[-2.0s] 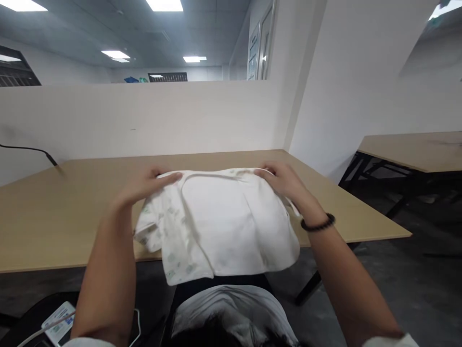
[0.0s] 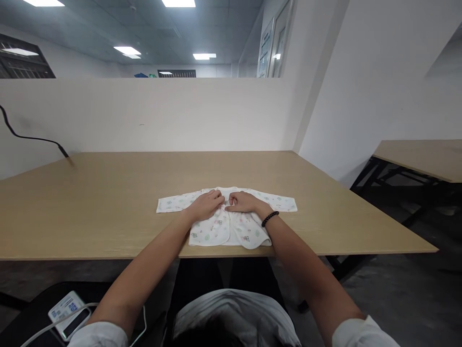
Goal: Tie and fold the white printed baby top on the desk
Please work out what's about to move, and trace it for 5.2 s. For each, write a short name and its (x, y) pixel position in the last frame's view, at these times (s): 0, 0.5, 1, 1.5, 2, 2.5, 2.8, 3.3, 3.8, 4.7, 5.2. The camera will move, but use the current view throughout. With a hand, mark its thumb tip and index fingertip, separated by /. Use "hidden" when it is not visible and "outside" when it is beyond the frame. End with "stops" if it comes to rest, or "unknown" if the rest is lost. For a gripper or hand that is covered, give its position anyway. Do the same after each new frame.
left hand: (219, 206)/(221, 208) (226, 211)/(224, 209) (226, 208)/(227, 206) (228, 210)/(227, 209) (228, 204)/(228, 204) (231, 201)/(228, 201) (231, 203)/(229, 203) (230, 202)/(230, 204) (229, 202)/(225, 202) (237, 215)/(229, 218) (237, 217)/(230, 218)
right hand: (227, 210)/(233, 207) (235, 209)/(233, 206) (237, 208)/(231, 206) (233, 207)/(233, 210) (235, 205)/(233, 203) (235, 198)/(233, 201) (234, 199)/(234, 202) (231, 206)/(232, 204) (234, 200)/(234, 200) (237, 215)/(234, 214) (237, 214)/(236, 217)

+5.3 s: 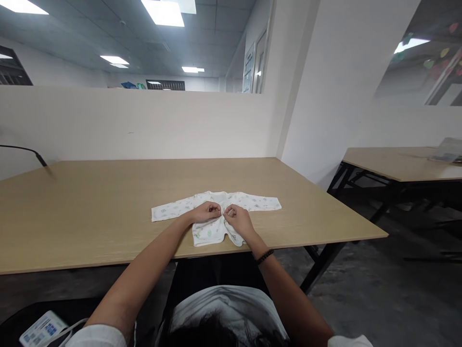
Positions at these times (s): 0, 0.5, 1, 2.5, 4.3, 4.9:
left hand: (225, 216)/(219, 219) (223, 216)/(217, 220) (218, 219)/(216, 204) (215, 205)/(211, 210) (216, 199)/(214, 202) (211, 202)/(211, 206)
right hand: (225, 216)/(225, 216) (227, 215)/(225, 218) (224, 225)/(230, 216) (223, 205)/(221, 207) (216, 196)/(218, 196) (217, 201)/(214, 200)

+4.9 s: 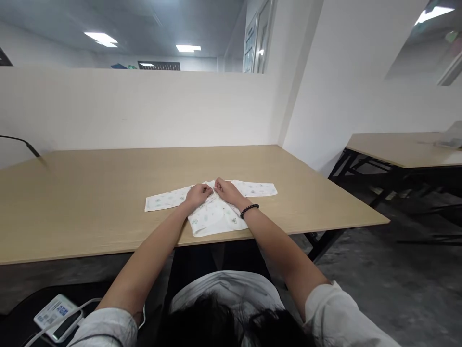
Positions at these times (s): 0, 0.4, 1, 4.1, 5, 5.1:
left hand: (211, 191)/(211, 195) (211, 191)/(211, 196) (210, 192)/(210, 196) (217, 202)/(212, 204) stops
right hand: (217, 190)/(215, 189) (215, 193)/(214, 195) (216, 193)/(214, 194) (220, 196)/(221, 198) (220, 193)/(223, 194) (222, 192)/(224, 194)

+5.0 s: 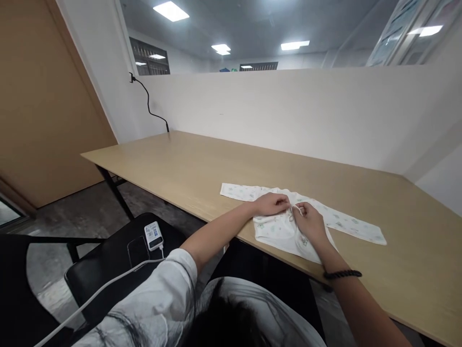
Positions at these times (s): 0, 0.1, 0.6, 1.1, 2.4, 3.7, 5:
left hand: (289, 212)/(288, 215) (287, 214)/(286, 214) (289, 216)/(290, 216) (289, 215)/(287, 215) (290, 218)/(285, 219) (285, 219)/(285, 224) (286, 220)/(282, 213)
right hand: (295, 210)/(295, 212) (296, 210)/(297, 212) (297, 211)/(297, 213) (296, 212)/(292, 218) (292, 228)/(299, 229) (292, 225)/(289, 227) (287, 224)/(287, 226)

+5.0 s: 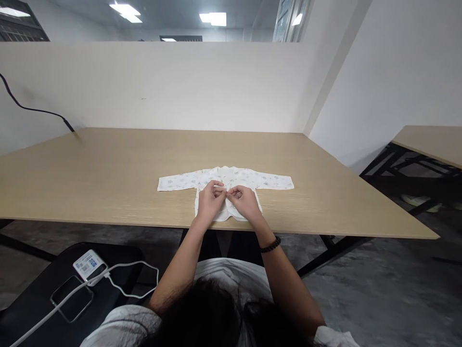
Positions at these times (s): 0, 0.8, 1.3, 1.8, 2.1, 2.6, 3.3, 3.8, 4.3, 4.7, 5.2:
white printed baby top: (227, 193) (227, 194) (227, 197) (227, 194) (226, 194) (229, 194) (227, 140) (231, 198) (228, 197) (228, 197) (226, 189)
left hand: (225, 192)/(222, 187) (223, 199)/(222, 196) (225, 178)/(226, 179) (225, 180)/(224, 182) (225, 179)/(222, 183) (218, 178)/(218, 174) (178, 122)/(175, 121) (188, 189)/(188, 185) (218, 177)/(214, 174) (210, 176)/(210, 174) (213, 169)/(208, 151)
right hand: (227, 195)/(228, 197) (231, 195)/(231, 198) (229, 179)/(227, 180) (228, 178)/(227, 177) (228, 178)/(228, 180) (245, 172)/(241, 168) (285, 125)/(285, 131) (274, 192)/(271, 190) (245, 172)/(246, 173) (247, 173)/(249, 170) (247, 171)/(251, 158)

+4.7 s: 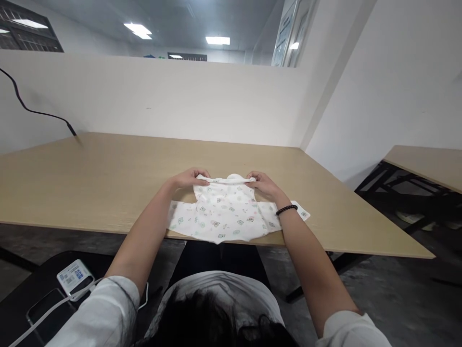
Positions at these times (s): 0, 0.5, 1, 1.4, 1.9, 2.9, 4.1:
left hand: (210, 186)/(209, 184) (212, 179)/(208, 161) (193, 180)/(180, 165) (160, 200)/(153, 202) (197, 176)/(188, 165) (233, 239)/(232, 205) (221, 233)/(222, 205)
right hand: (245, 185)/(248, 182) (245, 183)/(250, 170) (260, 185)/(265, 177) (281, 194)/(285, 196) (255, 192)/(260, 179) (256, 208)/(251, 204) (257, 203)/(258, 202)

